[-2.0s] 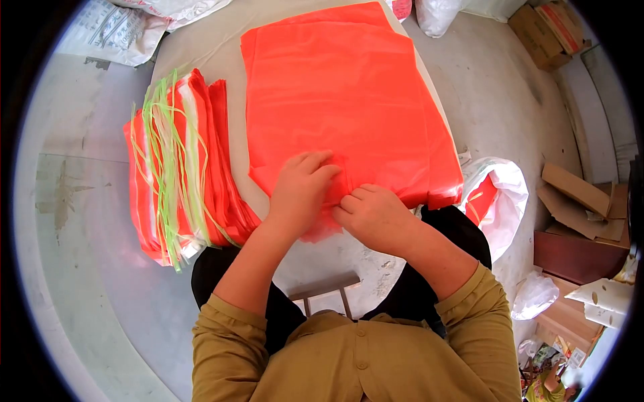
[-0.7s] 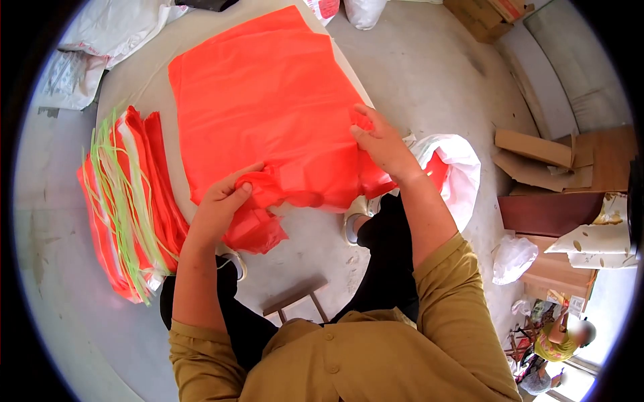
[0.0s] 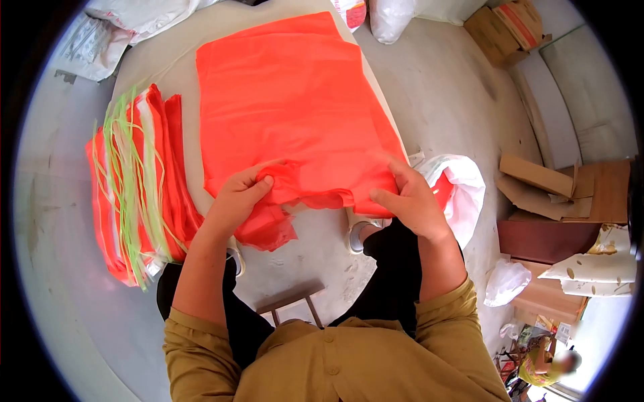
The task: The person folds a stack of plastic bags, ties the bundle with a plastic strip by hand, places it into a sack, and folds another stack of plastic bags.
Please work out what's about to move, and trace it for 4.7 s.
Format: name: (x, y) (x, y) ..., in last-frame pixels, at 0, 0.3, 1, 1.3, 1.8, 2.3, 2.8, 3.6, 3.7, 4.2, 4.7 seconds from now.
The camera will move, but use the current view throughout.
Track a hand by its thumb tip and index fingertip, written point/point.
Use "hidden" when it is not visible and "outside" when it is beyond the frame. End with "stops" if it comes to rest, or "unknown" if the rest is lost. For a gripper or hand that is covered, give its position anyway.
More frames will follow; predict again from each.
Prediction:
left hand: (274, 176)/(285, 175) (277, 190)/(284, 187) (286, 213)/(289, 201) (286, 215)/(289, 205) (283, 217)/(288, 208) (284, 200)/(282, 191) (273, 184)/(274, 175) (264, 199)/(275, 175) (259, 200)/(273, 171) (222, 196)/(238, 167) (224, 204)/(232, 189)
right hand: (376, 194)/(368, 157) (379, 193)/(363, 173) (312, 152)/(300, 149) (299, 173)/(299, 153) (297, 178)/(299, 167) (293, 179)/(290, 162) (303, 203)/(294, 194) (314, 193)/(299, 178) (316, 191)/(300, 179) (327, 180)/(307, 165) (343, 181)/(320, 171)

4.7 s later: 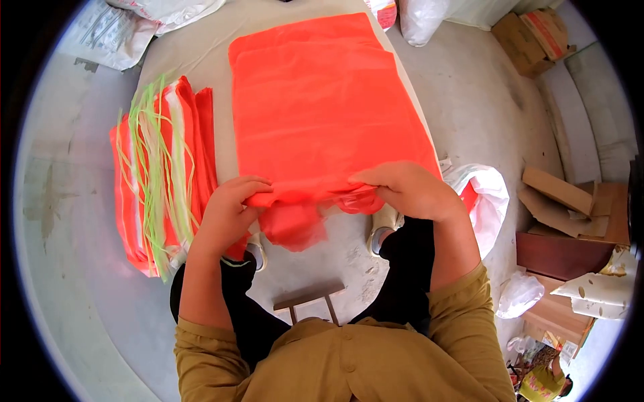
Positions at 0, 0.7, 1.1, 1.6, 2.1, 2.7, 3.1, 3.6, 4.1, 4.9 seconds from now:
left hand: (258, 204)/(266, 189) (258, 155)/(251, 156) (253, 158)/(248, 157) (260, 158)/(255, 153) (258, 156)/(257, 150) (255, 160)/(248, 154) (252, 160)/(248, 163) (244, 159)/(243, 161) (244, 166)/(245, 165) (258, 198)/(261, 168)
right hand: (380, 189)/(358, 177) (390, 147)/(392, 119) (388, 133)/(392, 108) (323, 137)/(323, 116) (321, 132)/(329, 126) (377, 122)/(383, 109) (388, 141)/(392, 133) (392, 135)/(396, 136) (404, 134)/(408, 135) (407, 167)/(386, 143)

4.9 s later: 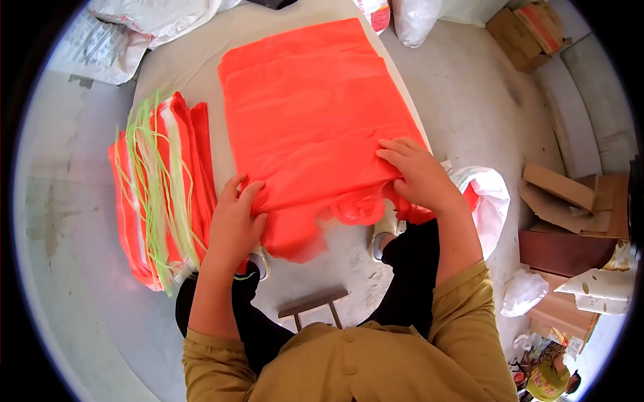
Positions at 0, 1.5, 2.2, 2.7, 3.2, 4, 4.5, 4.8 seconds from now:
left hand: (257, 214)/(258, 184) (245, 206)/(238, 195) (243, 205)/(240, 200) (244, 203)/(240, 198) (235, 197)/(228, 186) (245, 205)/(244, 187) (245, 212)/(248, 188) (243, 213)/(250, 189)
right hand: (404, 177)/(383, 153) (410, 167)/(389, 151) (408, 166)/(388, 150) (408, 166)/(389, 151) (409, 165)/(389, 150) (411, 161)/(393, 149) (410, 163)/(394, 152) (416, 160)/(400, 150)

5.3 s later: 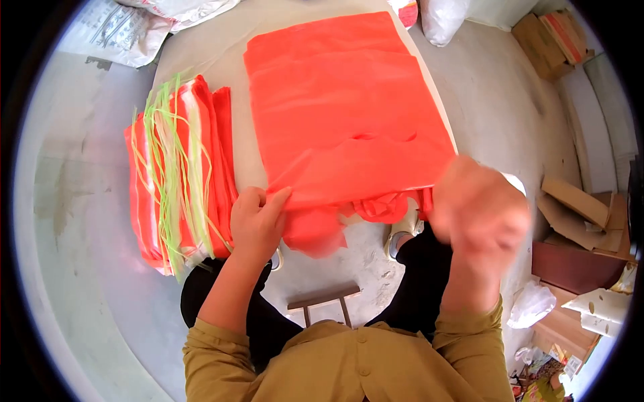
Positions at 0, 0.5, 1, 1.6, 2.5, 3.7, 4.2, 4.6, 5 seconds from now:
left hand: (276, 210)/(285, 192) (278, 211)/(278, 202) (279, 205)/(279, 187) (279, 216)/(288, 191) (275, 212)/(286, 188) (238, 167)/(247, 156) (241, 170)/(248, 161) stops
right hand: (447, 263)/(454, 247) outside (414, 184)/(405, 176) (352, 141)/(350, 138) (442, 167)/(426, 151) (437, 131)/(435, 114) (442, 139)/(435, 138) (437, 136)/(432, 135) (437, 129)/(434, 135)

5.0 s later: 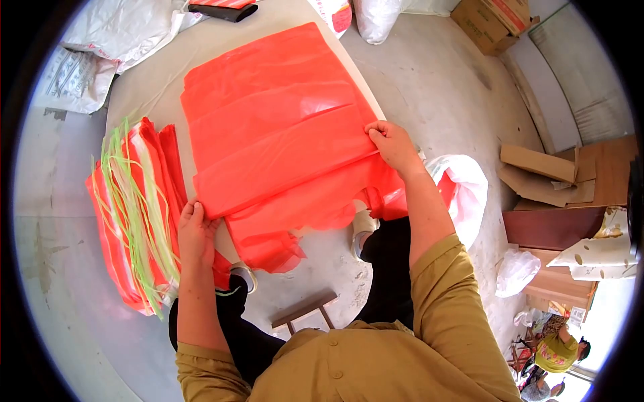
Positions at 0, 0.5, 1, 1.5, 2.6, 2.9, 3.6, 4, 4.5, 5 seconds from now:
small stack of red plastic bags: (281, 151) (280, 152) (277, 150) (274, 152) (281, 153) (283, 156) (280, 151) (275, 155) (281, 153) (277, 172)
left hand: (196, 201)/(202, 194) (198, 201)/(204, 194) (195, 203)/(204, 194) (196, 203)/(204, 194) (212, 205)/(207, 192) (211, 203)/(199, 185) (218, 204)/(214, 187) (215, 229)/(213, 192) (210, 216)/(217, 185) (208, 199)/(205, 188)
right hand: (372, 128)/(371, 134) (366, 130)/(374, 142) (368, 127)/(371, 136) (370, 124)/(370, 129) (377, 131)/(373, 124) (381, 136)/(375, 128) (299, 138)/(301, 117) (338, 182)/(315, 150) (353, 157)/(331, 143) (362, 151)/(362, 149)

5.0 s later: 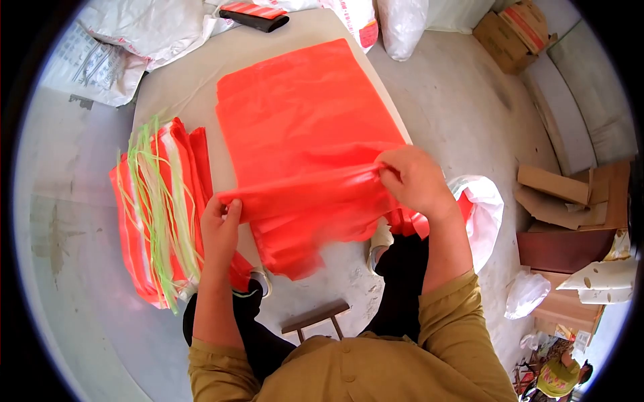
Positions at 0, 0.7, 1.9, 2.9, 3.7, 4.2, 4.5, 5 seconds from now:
small stack of red plastic bags: (307, 183) (315, 166) (321, 166) (299, 195) (297, 198) (283, 206) (283, 203) (245, 227)
left hand: (236, 203)/(234, 192) (259, 199)/(245, 173) (288, 182)/(292, 163) (300, 224)/(279, 179) (189, 219)/(184, 216) (183, 245)/(190, 239) (186, 250)/(188, 247) (226, 216)/(229, 203)
right hand: (388, 169)/(388, 167) (352, 188)/(343, 157) (351, 171)/(344, 164) (304, 197)/(325, 149) (304, 201)/(297, 174) (289, 206)/(282, 179) (289, 205)/(283, 175) (265, 239)/(262, 183)

